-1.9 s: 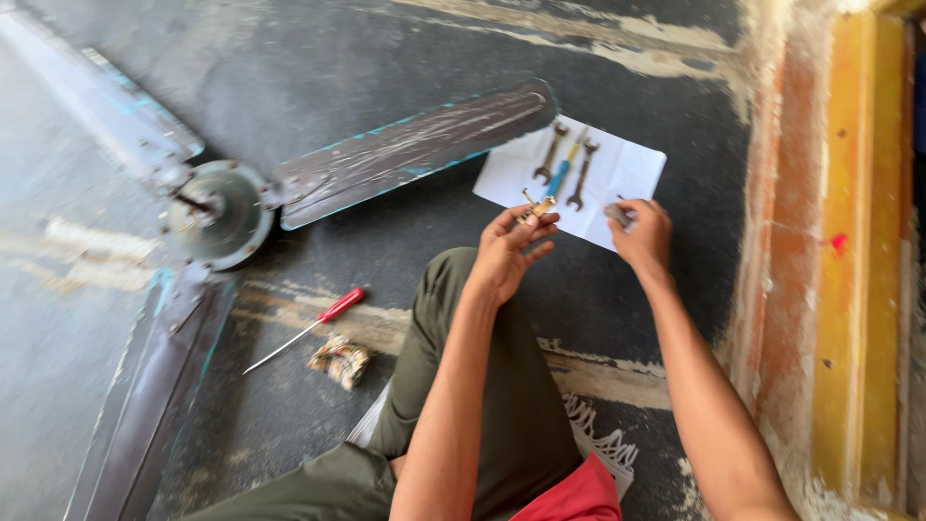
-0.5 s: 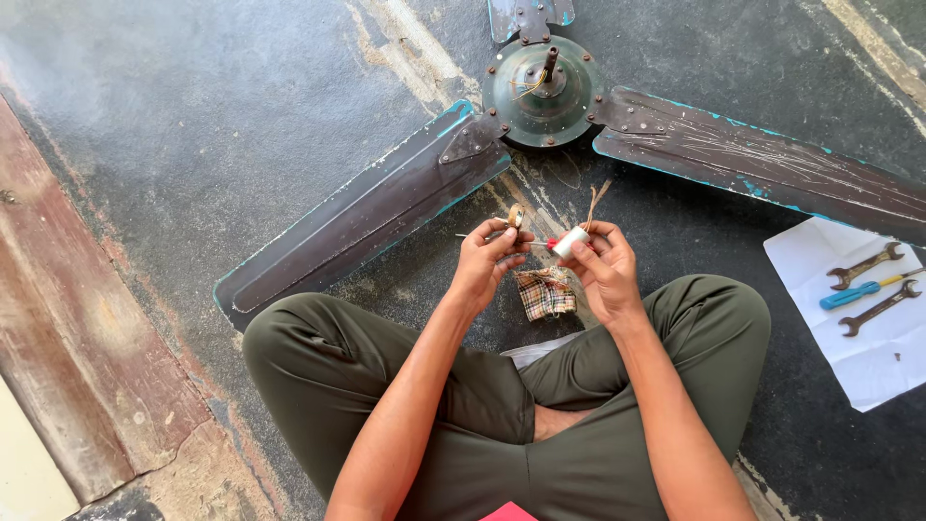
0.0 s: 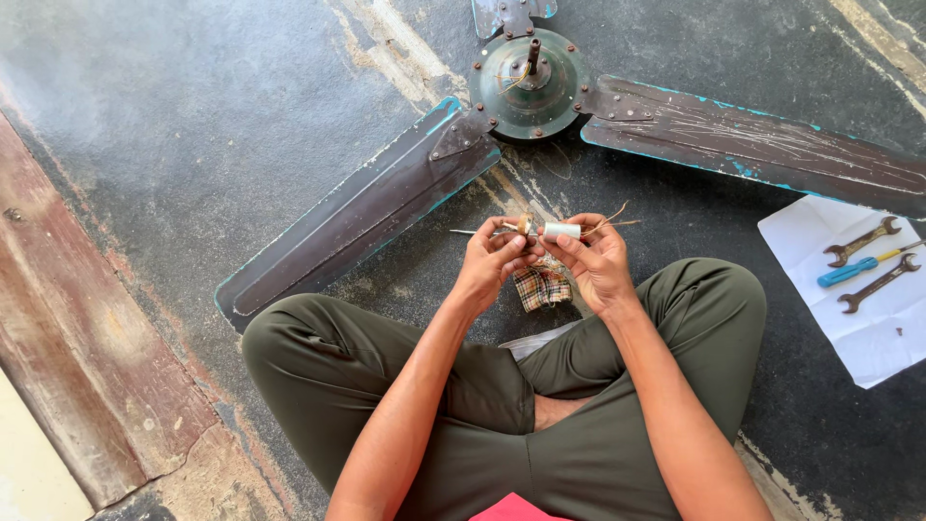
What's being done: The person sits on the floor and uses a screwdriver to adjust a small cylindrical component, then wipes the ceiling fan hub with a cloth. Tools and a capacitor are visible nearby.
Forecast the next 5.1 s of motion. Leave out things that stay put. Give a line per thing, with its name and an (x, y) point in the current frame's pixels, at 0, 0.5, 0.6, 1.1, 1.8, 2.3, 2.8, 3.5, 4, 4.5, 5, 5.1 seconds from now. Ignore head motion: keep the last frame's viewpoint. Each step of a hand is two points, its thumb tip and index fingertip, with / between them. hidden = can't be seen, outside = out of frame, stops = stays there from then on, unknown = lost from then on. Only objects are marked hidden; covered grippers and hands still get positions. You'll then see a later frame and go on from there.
white cylindrical capacitor with wires: (561, 232) (557, 235) (556, 236) (552, 237) (547, 236) (544, 238) (541, 237) stops
small terminal block with metal clamp: (521, 226) (531, 233) stops
right hand: (565, 238)/(571, 222) (558, 243)/(568, 225) (557, 244)/(567, 226) (554, 249)/(565, 231) (551, 251)/(557, 229) (555, 249)/(555, 231) (557, 247)/(556, 226) (556, 249)/(553, 232) (558, 245)/(555, 228) (541, 253)/(556, 226) (544, 253)/(549, 232) (543, 254)/(548, 232)

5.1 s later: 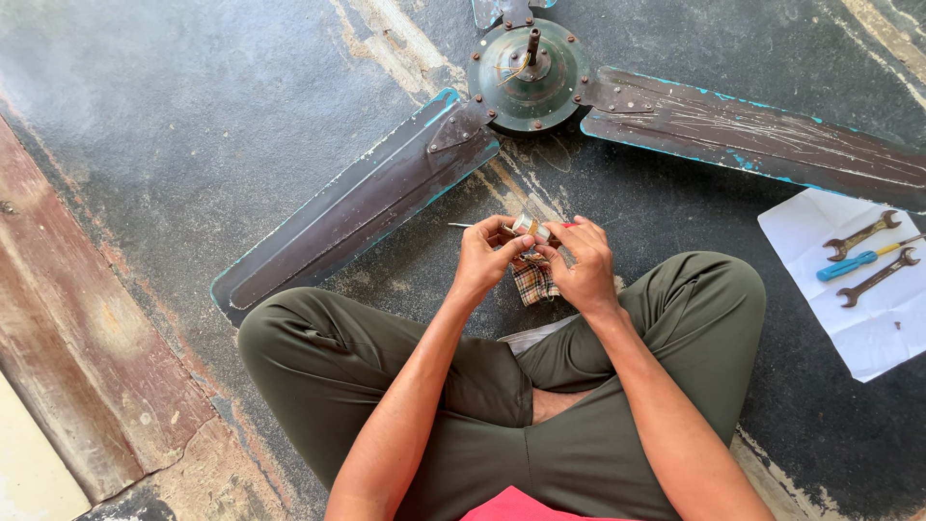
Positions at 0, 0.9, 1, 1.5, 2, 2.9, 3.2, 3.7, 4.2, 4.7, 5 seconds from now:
right hand: (540, 246)/(545, 225) (539, 244)/(547, 223) (540, 243)/(547, 223) (539, 242)/(545, 223) (538, 241)/(545, 224) (543, 239)/(550, 228) (539, 238)/(548, 225) (544, 234)/(552, 218) (551, 231)/(549, 219) (559, 226)/(552, 234) (562, 224)/(552, 221)

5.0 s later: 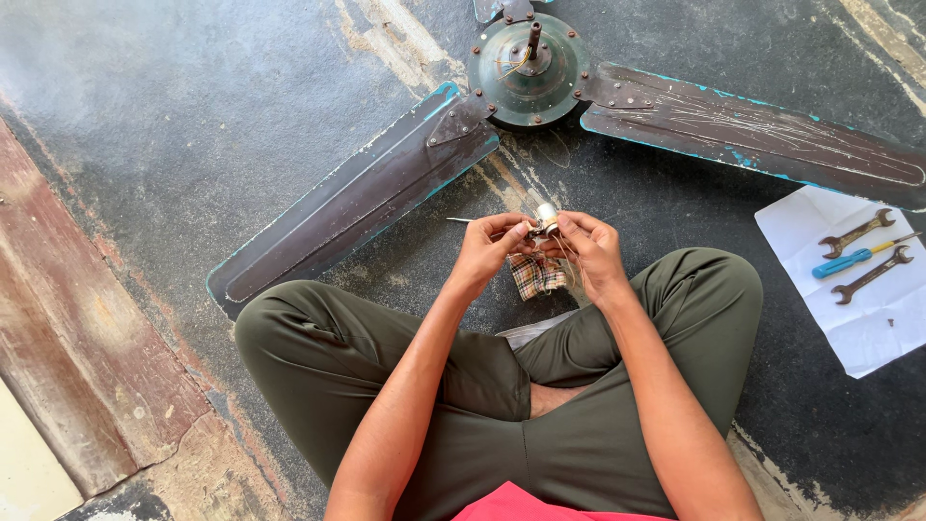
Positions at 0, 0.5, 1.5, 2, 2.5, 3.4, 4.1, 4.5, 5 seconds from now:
white cylindrical capacitor with wires: (547, 217) (553, 219) (552, 227) (554, 226) (546, 221) (473, 176) hidden hidden hidden
small terminal block with metal clamp: (538, 229) (533, 226) (532, 230) (535, 230) (528, 228) (460, 183) (500, 189) (498, 184) (512, 191)
red-handled screwdriver: (537, 223) (537, 223) (537, 223) (537, 223) (537, 223) (537, 223) (547, 224) (588, 231) (683, 225)
left hand: (525, 226)/(533, 222) (529, 231)/(532, 211) (535, 236)/(538, 210) (542, 237)/(544, 207) (536, 228)/(537, 211) (477, 188)/(467, 178) (502, 197)/(500, 175) (506, 196)/(506, 169) (519, 198)/(525, 175)
right hand: (562, 219)/(552, 217) (565, 222)/(554, 210) (559, 226)/(552, 214) (564, 220)/(555, 216) (546, 242)/(552, 201) (544, 252)/(541, 242) (555, 232)/(556, 215) (602, 242)/(610, 225) (721, 224)/(758, 209)

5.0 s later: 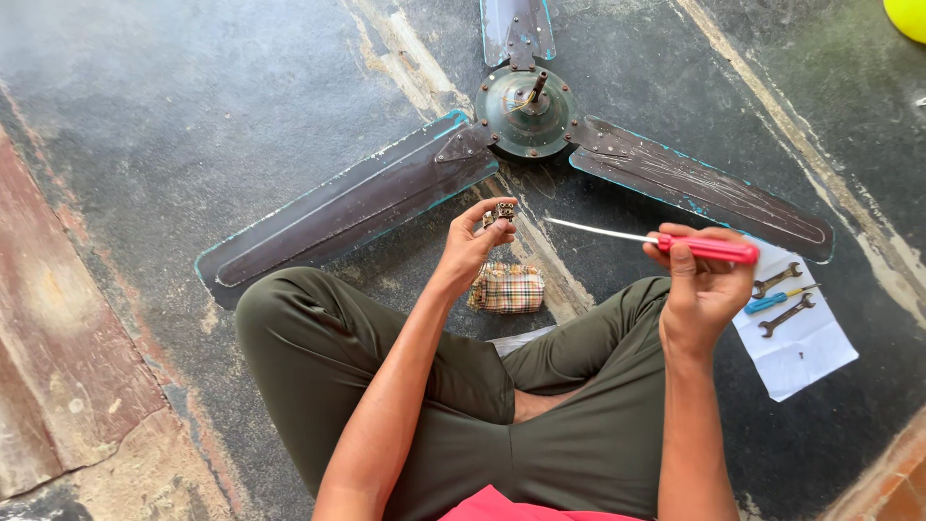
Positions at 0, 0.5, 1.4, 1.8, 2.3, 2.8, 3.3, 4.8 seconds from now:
red-handled screwdriver: (654, 240) (626, 221) (623, 222) (623, 221) (619, 217) (623, 206) (622, 204) (604, 175)
left hand: (507, 220)/(513, 202) (514, 225)/(517, 208) stops
right hand: (680, 241)/(703, 234) (650, 215)/(710, 199) (641, 220)/(700, 202) (642, 219)/(700, 201) (641, 211)/(695, 190) (656, 191)/(700, 160) (654, 187)/(698, 154) (646, 158)/(683, 128)

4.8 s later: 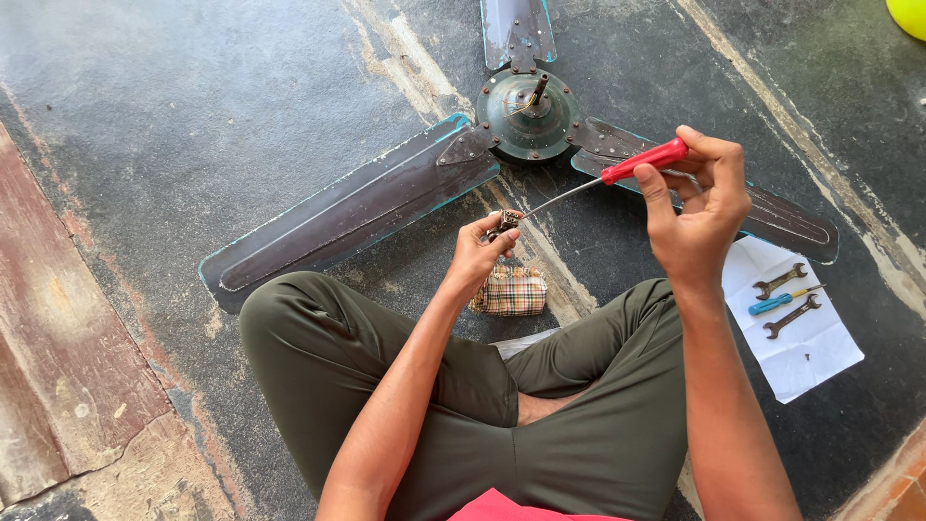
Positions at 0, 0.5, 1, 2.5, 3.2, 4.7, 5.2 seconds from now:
red-handled screwdriver: (602, 179) (599, 183) (603, 182) (605, 179) (604, 184) (615, 174) (577, 239)
right hand: (643, 163)/(679, 134) (650, 163)/(682, 136) (657, 154)/(675, 131) (671, 156)/(698, 134) (662, 158)/(687, 136) (680, 151)/(704, 138) (622, 228)/(632, 222)

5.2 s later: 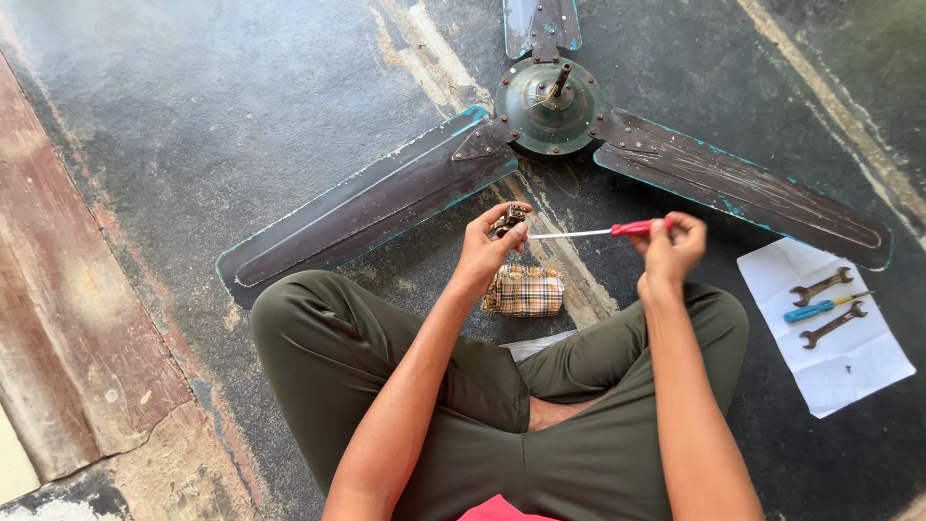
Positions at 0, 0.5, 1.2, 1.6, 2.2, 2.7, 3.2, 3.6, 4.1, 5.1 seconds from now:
small terminal block with metal clamp: (511, 219) (518, 225) (525, 237) (526, 242) (520, 237) (518, 227) stops
red-handled screwdriver: (608, 232) (565, 251) (566, 243) stops
left hand: (527, 225)/(530, 210) (532, 235)/(536, 219) (538, 249)/(539, 232) (535, 253)/(535, 231) (536, 246)/(537, 230) (524, 235)/(531, 219) (528, 236)/(534, 218) (525, 230)/(536, 215) (506, 216)/(532, 216) (508, 216)/(532, 219)
right hand: (659, 220)/(671, 214) (604, 242)/(612, 241) (556, 239)/(555, 231) (547, 243)/(549, 235) (571, 234)/(571, 229) (602, 227)/(600, 224) (579, 233)/(582, 228) (575, 232)/(569, 227) (575, 228)/(569, 240) (610, 258)/(624, 249)

